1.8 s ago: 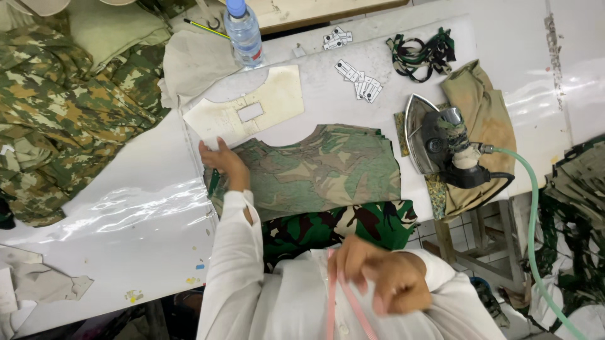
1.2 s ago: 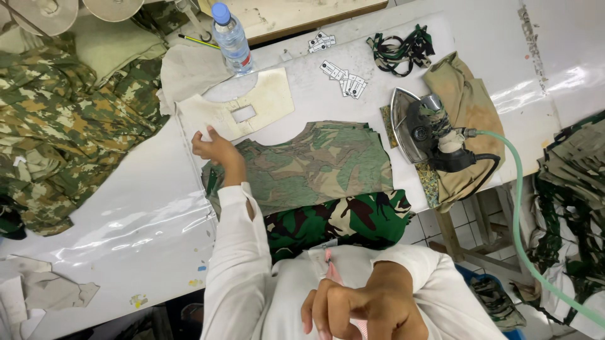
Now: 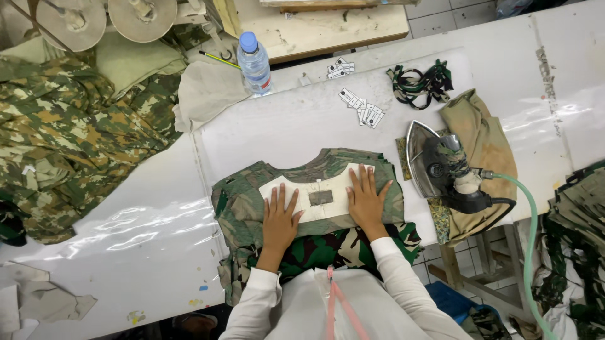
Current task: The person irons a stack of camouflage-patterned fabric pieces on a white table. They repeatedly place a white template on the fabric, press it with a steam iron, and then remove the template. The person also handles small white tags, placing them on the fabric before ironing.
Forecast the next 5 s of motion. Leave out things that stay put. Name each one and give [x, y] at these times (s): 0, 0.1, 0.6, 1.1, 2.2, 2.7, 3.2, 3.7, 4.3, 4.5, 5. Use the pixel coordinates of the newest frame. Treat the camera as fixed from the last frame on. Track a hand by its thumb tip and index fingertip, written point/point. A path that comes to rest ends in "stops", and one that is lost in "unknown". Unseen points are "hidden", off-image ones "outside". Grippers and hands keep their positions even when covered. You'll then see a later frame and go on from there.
small white size tag: hidden hidden hidden hidden hidden hidden hidden [306, 118] [323, 199] stops
left hand: [304, 211]/[298, 189] [305, 212]/[298, 189] [308, 213]/[299, 189] [309, 212]/[301, 189] [308, 214]/[301, 189] [309, 214]/[301, 190] [310, 216]/[302, 191] [310, 217]/[303, 192] [309, 219]/[310, 196] [310, 219]/[316, 200] [310, 219]/[316, 200]
right hand: [348, 187]/[350, 170] [345, 186]/[350, 169] [348, 182]/[351, 167] [348, 183]/[352, 169] [350, 182]/[353, 169] [350, 183]/[354, 170] [345, 104]/[351, 93] [305, 124]/[307, 114] [324, 196]/[322, 193] [325, 196]/[325, 189] [415, 165]/[445, 140]

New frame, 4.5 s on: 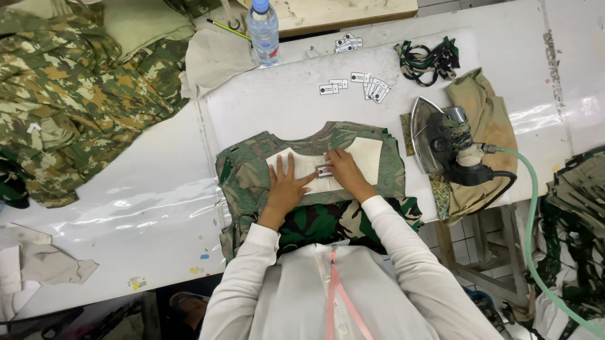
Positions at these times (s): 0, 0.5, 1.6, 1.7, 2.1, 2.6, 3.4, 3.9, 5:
white neckline template with rectangular window: [324, 171] [324, 171] [324, 171] [322, 170] [322, 168] [260, 131] stops
steam iron with green hose: [449, 144] [448, 144] [349, 170] [342, 162] [339, 163] [459, 147] stops
camouflage shirt panel: hidden hidden hidden hidden hidden [336, 224] [332, 233] [336, 211] [309, 168]
left hand: [311, 190]/[318, 171] [311, 189]/[318, 171] [310, 190]/[308, 164] [297, 178]/[282, 160] [287, 186]/[261, 168] [236, 163]/[208, 155] [310, 263]/[296, 252] [266, 229]/[275, 216] [308, 190]/[296, 157]
right hand: [327, 168]/[327, 161] [418, 136]/[449, 109] [334, 164]/[345, 152] [321, 154]/[335, 142] [320, 162]/[333, 150] [439, 134]/[466, 112] [392, 224]/[390, 227] [409, 195]/[405, 189] [320, 180]/[310, 168]

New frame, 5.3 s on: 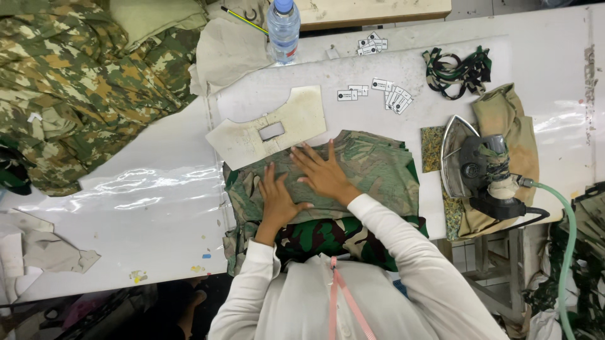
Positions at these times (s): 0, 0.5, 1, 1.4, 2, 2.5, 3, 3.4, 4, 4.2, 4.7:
white neckline template with rectangular window: [271, 130] [273, 122] [330, 185] [337, 182] stops
left hand: [313, 204]/[287, 173] [246, 131]/[239, 126] [294, 175]/[285, 170] [302, 178]/[273, 161] [300, 180]/[277, 162] [323, 190]/[315, 167] stops
right hand: [295, 180]/[288, 156] [294, 219]/[278, 207] [372, 186]/[380, 167] [411, 166]/[419, 153] [420, 158]/[428, 164] [361, 178]/[365, 157] [362, 171]/[370, 153] stops

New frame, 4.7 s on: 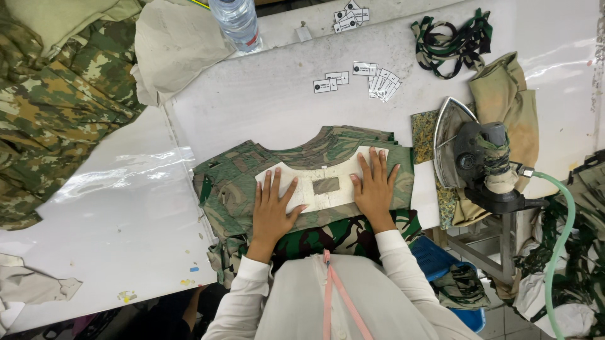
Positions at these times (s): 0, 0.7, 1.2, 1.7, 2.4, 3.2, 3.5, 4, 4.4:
steam iron with green hose: [475, 158] [475, 158] [475, 158] [475, 158] [475, 158] [476, 154] [425, 170] [357, 197] [330, 184]
small white size tag: [324, 85] [324, 85] [324, 85] [325, 83] [328, 182] [333, 184] stops
left hand: [307, 206]/[298, 178] [308, 208]/[297, 180] [309, 211]/[303, 181] [306, 210]/[302, 181] [306, 211]/[318, 190] [306, 212]/[316, 192] [306, 211]/[316, 191] [308, 211]/[312, 189] [276, 189]/[246, 177]
right hand: [350, 175]/[359, 155] [350, 177]/[359, 157] [353, 179]/[361, 159] [326, 86]/[336, 83] [334, 180]/[334, 177] [473, 147]/[505, 125] [424, 173]/[443, 147] [338, 206]/[350, 187] [308, 177]/[322, 160]

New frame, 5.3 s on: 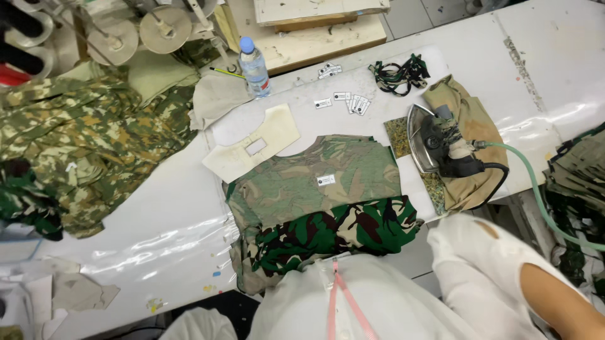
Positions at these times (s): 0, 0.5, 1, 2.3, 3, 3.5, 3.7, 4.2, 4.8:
camouflage shirt panel: [329, 229] [329, 229] [329, 229] [333, 228] [332, 232] [336, 229] [337, 230] [344, 228] [314, 180]
right hand: [436, 219]/[411, 163] outside unknown

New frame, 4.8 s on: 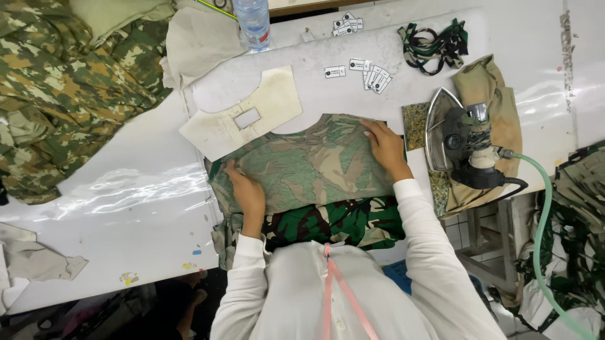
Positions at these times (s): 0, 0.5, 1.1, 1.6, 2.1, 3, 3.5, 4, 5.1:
white neckline template with rectangular window: [247, 118] [247, 118] [243, 116] [318, 168] [318, 164] [319, 163] [320, 164] stops
left hand: [244, 177]/[232, 162] [308, 177]/[305, 150] [213, 141]/[189, 138] [273, 170]/[262, 163] [298, 174]/[293, 152] [304, 178]/[293, 152] [303, 178]/[293, 152] [304, 180]/[294, 153] [306, 183]/[299, 156]
right hand: [365, 133]/[359, 122] [332, 167]/[324, 149] [308, 202]/[300, 201] [404, 148]/[411, 139] [347, 156]/[349, 141] [343, 148]/[347, 132] [345, 149]/[348, 133] [349, 148]/[350, 134] [352, 151]/[353, 137]

